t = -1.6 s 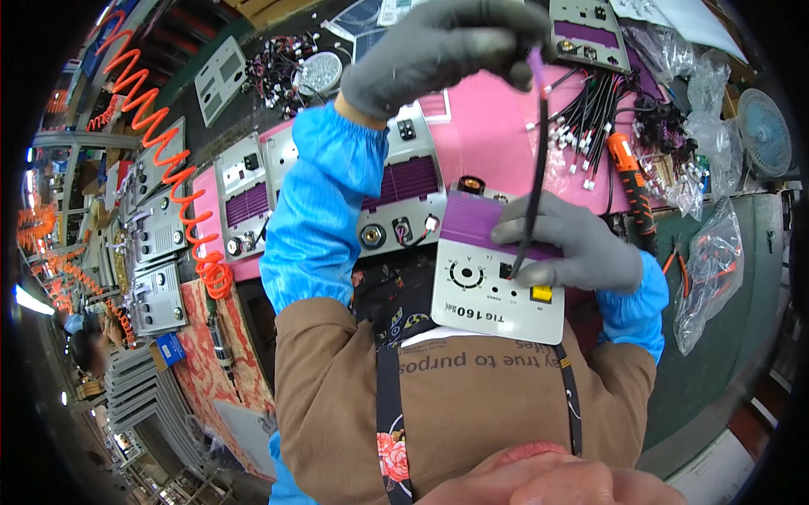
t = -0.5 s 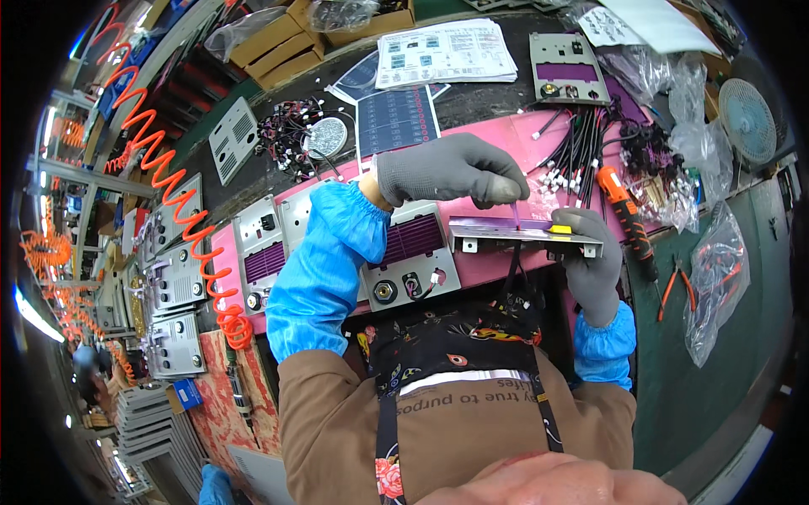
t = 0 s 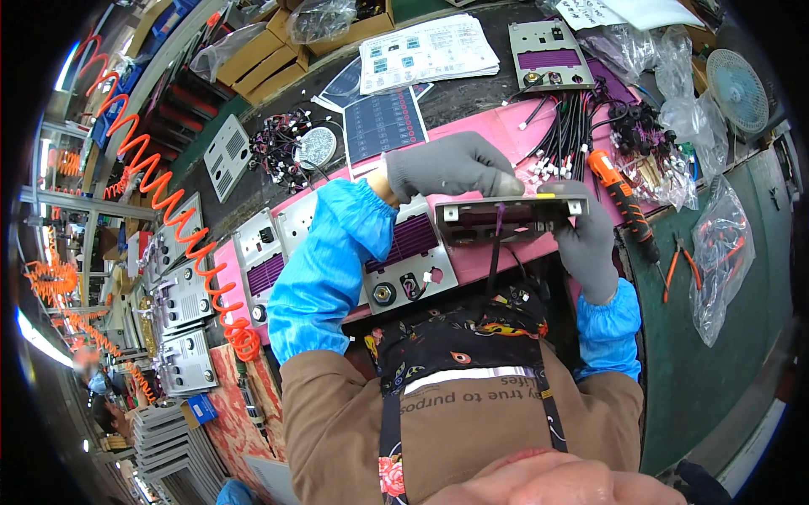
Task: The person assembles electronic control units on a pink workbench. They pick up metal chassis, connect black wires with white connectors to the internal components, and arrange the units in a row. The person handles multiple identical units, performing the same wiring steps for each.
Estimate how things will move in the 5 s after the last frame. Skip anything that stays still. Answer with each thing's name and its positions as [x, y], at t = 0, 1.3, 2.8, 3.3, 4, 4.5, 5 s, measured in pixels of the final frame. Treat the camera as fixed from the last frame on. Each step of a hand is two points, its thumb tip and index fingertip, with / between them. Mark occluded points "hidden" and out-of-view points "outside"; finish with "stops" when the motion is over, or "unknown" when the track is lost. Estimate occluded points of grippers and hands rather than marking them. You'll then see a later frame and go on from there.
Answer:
gray metal control panel with purple vent: [509, 217] [495, 158] [502, 165] [492, 152] [482, 146] stops
black sleeved cable with white connector: [494, 259] [507, 220] [555, 213] [540, 212] [544, 185] [527, 218] [533, 214]
left hand: [515, 188]/[509, 195] [474, 134]/[489, 119] [480, 136]/[488, 132] [463, 108]/[475, 108] [452, 101]/[460, 102] [438, 111]/[439, 106] [440, 127]/[439, 112]
right hand: [546, 218]/[550, 193] [543, 142]/[542, 125] [580, 286]/[589, 271] [550, 319]/[538, 300] [555, 287]/[556, 269] [554, 295]/[548, 280] [575, 301]/[566, 304]

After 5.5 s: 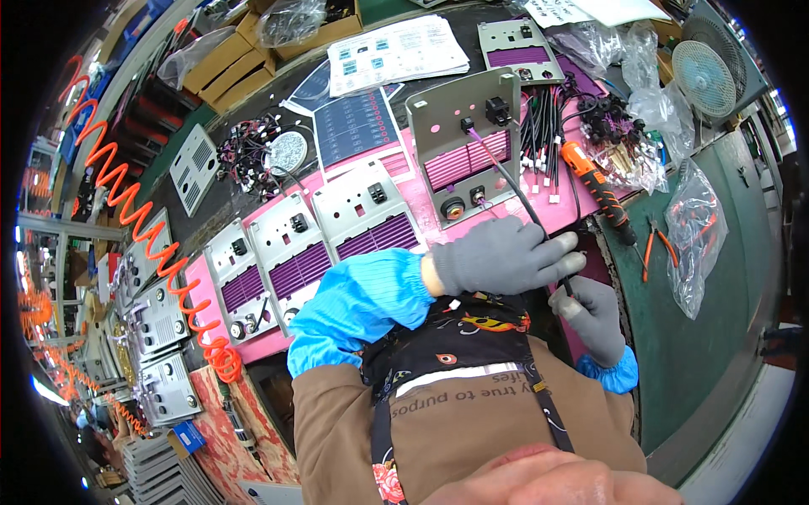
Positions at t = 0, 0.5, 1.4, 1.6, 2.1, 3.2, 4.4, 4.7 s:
gray metal control panel with purple vent: [465, 149] [465, 149] [460, 143] [461, 143] [473, 149] [451, 166] stops
black sleeved cable with white connector: [525, 202] [526, 204] [524, 201] [524, 200] [543, 181] [511, 173] [502, 170] [503, 167]
left hand: [541, 266]/[573, 256] [535, 242]/[559, 226] [448, 161]/[433, 123] [444, 154]/[435, 124] [451, 153]/[441, 125] [422, 154]/[422, 142] stops
right hand: [560, 304]/[560, 307] [565, 321]/[550, 311] [565, 307]/[548, 289] [565, 306]/[547, 287] [560, 279]/[557, 254] [520, 258]/[523, 232] [506, 246]/[509, 225] [506, 240]/[510, 221]

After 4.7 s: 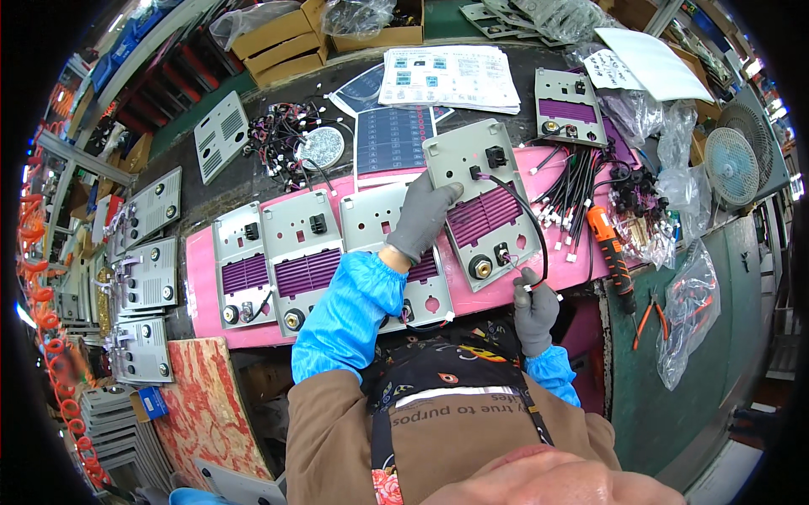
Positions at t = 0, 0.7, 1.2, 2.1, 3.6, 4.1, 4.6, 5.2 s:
black sleeved cable with white connector: [532, 217] [531, 220] [531, 218] [533, 219] [555, 207] [530, 201] [540, 211] [546, 215]
right hand: [520, 288]/[526, 270] [517, 287]/[526, 270] [518, 287]/[525, 270] [517, 287]/[526, 269] [611, 265]/[604, 246] [529, 209]/[535, 212] [553, 223]/[544, 233] [595, 248]/[573, 259]

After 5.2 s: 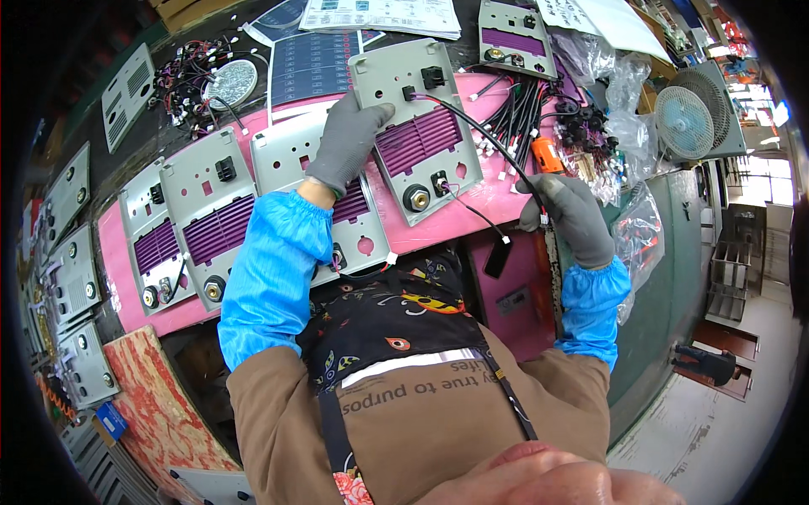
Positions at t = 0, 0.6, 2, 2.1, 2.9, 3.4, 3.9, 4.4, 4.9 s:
black sleeved cable with white connector: [493, 141] [502, 137] [483, 124] [483, 120] [506, 119] [517, 124] [510, 122] [499, 124] [477, 116]
right hand: [550, 179]/[522, 190] [565, 197]/[545, 184] [494, 138]/[494, 153] [495, 130]/[495, 145] [534, 123]/[522, 145] [586, 149]/[571, 174] [605, 182]/[589, 148] [588, 199]/[582, 172] [531, 200]/[535, 181]

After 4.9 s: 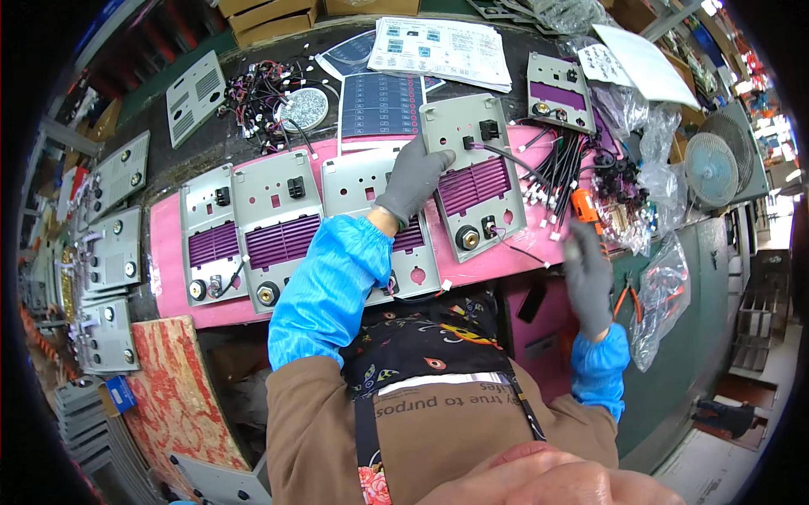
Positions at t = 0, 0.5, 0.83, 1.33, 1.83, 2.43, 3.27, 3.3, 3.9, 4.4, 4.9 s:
gray metal control panel with purple vent: [473, 177] [470, 174] [471, 176] [470, 175] [470, 176] [470, 174] [476, 173] [477, 172] [486, 164] [476, 157] [474, 160]
black sleeved cable with white connector: [526, 167] [534, 173] [529, 186] [523, 189] [525, 205] [551, 144] [548, 117] [548, 113] [521, 75] [549, 117] [516, 167]
left hand: [449, 155]/[447, 144] [447, 155]/[449, 144] [447, 155]/[450, 144] [447, 154]/[450, 139] [447, 155]/[449, 142] [446, 150]/[445, 139] [450, 143]/[436, 117] [450, 143]/[435, 116] [461, 157]/[447, 130] [450, 158]/[430, 119] [457, 160]/[436, 134]
right hand: [568, 245]/[573, 228] [572, 213]/[584, 185] [545, 226]/[566, 205] [537, 212]/[543, 216] [558, 281]/[555, 271] [600, 206]/[575, 189] [617, 122]/[580, 120] [617, 109]/[582, 109] [562, 3]/[554, 24] [603, 159]/[576, 152] [530, 233]/[518, 217]

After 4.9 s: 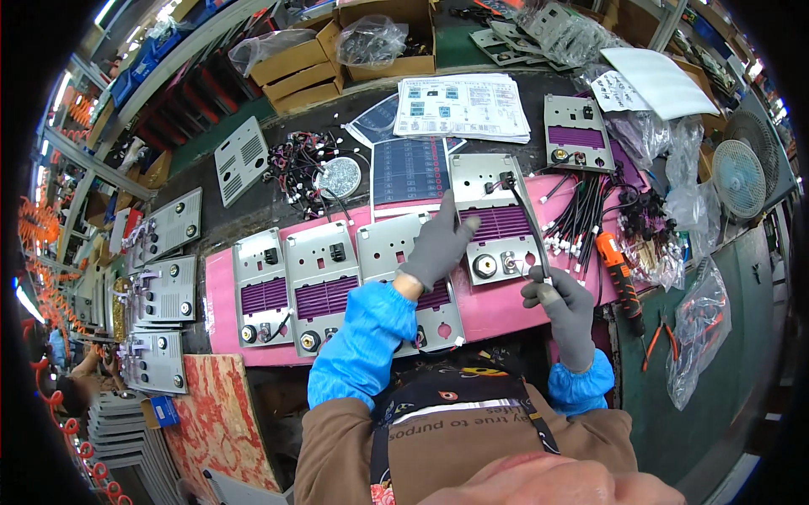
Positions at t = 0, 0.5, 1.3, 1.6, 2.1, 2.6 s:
white printed instruction sheet: [461, 105] [461, 105] [465, 104] [464, 104] [464, 103] [468, 85]
left hand: [476, 221]/[457, 196] [475, 134]/[471, 116] [468, 138]/[469, 127] [468, 135]/[468, 127] [464, 132]/[465, 127] [433, 64]/[428, 57]
right hand: [544, 288]/[534, 272] [557, 285]/[545, 271] [567, 272]/[551, 265] [567, 263]/[553, 259] [565, 254]/[556, 248] [526, 205]/[532, 208]

